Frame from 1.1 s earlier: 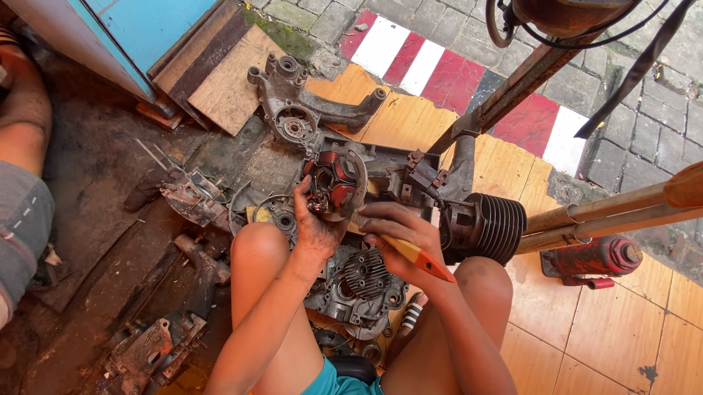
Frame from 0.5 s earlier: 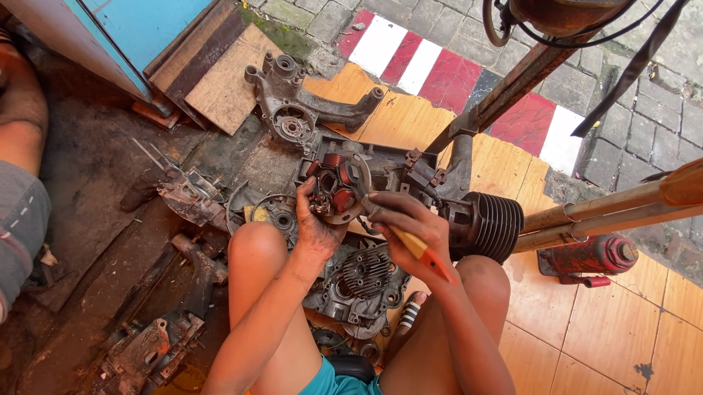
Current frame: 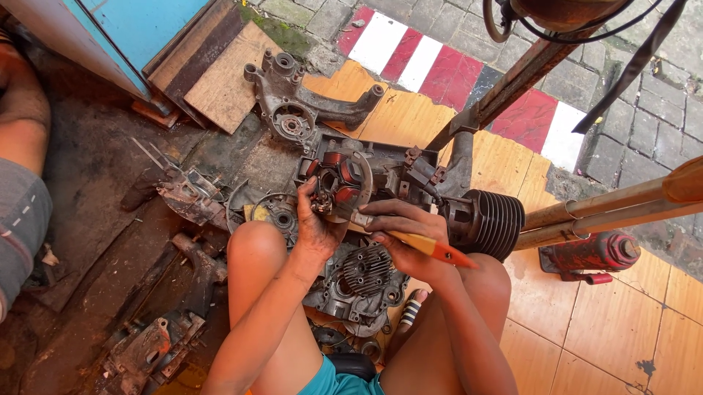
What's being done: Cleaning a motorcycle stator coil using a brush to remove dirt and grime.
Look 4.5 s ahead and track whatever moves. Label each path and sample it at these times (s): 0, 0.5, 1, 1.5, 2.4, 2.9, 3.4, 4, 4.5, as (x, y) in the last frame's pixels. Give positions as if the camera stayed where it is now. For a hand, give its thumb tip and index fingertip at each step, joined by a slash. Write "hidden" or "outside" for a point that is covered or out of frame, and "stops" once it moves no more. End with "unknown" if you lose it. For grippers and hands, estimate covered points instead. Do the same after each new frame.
round stator with red coils: (339, 185) (354, 200) (352, 197) (352, 201) (350, 191) (340, 192) (345, 195) (351, 205) (360, 211)
paintbrush with yellow and red handle: (406, 238) (429, 218) (434, 232) (425, 231) (420, 233) (420, 235) (429, 223) (432, 224) (453, 210)
left hand: (315, 178)/(334, 170) (330, 189)/(344, 183) (328, 184)/(351, 180) (331, 183)/(353, 180) (317, 172)/(339, 170) (312, 173)/(337, 166) (318, 177)/(340, 173) (326, 185)/(351, 183) (346, 205)/(356, 189)
right hand: (372, 232)/(368, 234) (401, 196)/(396, 199) (390, 218)/(389, 223) (394, 211)/(391, 216) (383, 228)/(378, 224) (384, 223)/(381, 222) (394, 220)/(390, 218) (397, 211)/(391, 209) (415, 202)/(411, 204)

